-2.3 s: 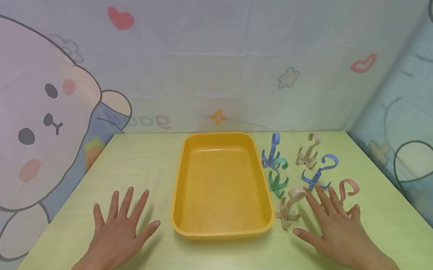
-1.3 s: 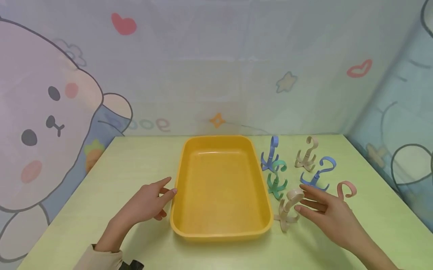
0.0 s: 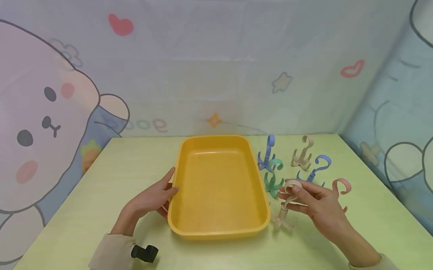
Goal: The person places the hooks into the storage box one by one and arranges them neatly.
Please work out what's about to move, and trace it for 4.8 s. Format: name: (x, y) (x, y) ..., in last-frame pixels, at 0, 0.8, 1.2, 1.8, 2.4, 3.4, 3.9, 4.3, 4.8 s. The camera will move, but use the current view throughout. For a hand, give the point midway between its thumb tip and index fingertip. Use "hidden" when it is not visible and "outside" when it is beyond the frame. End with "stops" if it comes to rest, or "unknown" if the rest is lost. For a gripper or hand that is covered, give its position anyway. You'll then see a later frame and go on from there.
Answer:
beige plastic four-prong hook: (285, 208) (284, 189) (267, 186) (247, 177) (232, 172) (223, 164) (217, 161) (215, 160) (208, 158)
right hand: (283, 181) (282, 164) (265, 160) (241, 153) (227, 149) (216, 141) (211, 139) (209, 138) (203, 137)

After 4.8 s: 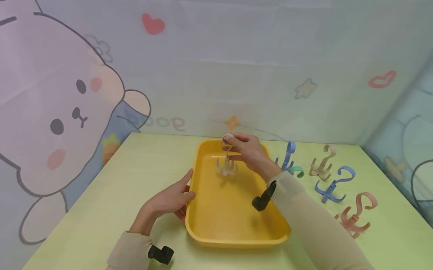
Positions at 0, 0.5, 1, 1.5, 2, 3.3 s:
beige plastic four-prong hook: (227, 159) (221, 157) (217, 156) (216, 155) stops
right hand: (222, 138) (217, 136) (213, 136) (211, 136) (212, 136) (218, 138)

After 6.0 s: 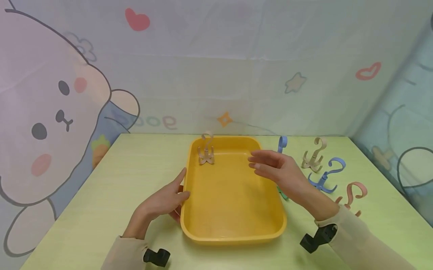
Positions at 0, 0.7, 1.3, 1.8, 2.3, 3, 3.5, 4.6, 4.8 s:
right hand: (249, 159) (258, 169) (271, 175) (283, 180) (295, 186) (312, 193) (331, 201) (356, 203) (357, 201)

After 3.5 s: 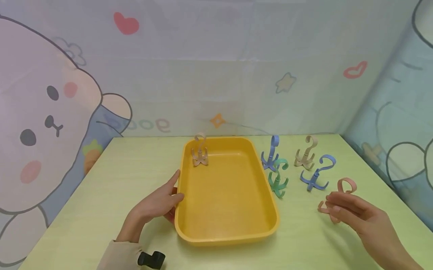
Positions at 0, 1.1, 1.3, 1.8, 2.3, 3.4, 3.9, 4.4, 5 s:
pink plastic four-prong hook: (340, 197) (340, 197) (340, 197) (340, 197) (340, 201) (339, 202) (335, 200) (329, 198) (318, 191)
right hand: (322, 197) (346, 199) (347, 197) (342, 192) (333, 188) (325, 183) (325, 180) (318, 178) (306, 173)

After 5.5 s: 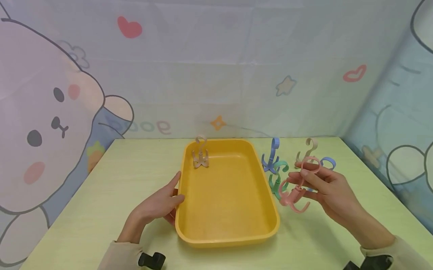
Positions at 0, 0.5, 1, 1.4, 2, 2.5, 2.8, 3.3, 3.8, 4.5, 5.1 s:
pink plastic four-prong hook: (300, 186) (289, 182) (276, 178) (265, 173) (257, 169) (250, 165) (247, 165) (244, 162) (239, 154) (234, 152) (232, 152)
right hand: (291, 168) (281, 165) (269, 162) (258, 155) (252, 152) (246, 150) (242, 149) (239, 146) (235, 139) (229, 137) (228, 139)

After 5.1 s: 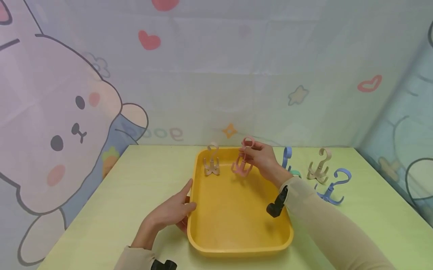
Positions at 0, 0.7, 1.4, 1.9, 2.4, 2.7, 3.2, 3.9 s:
right hand: (239, 146) (237, 147) (235, 148) (233, 148) (233, 147) (236, 139) (247, 132) (260, 138)

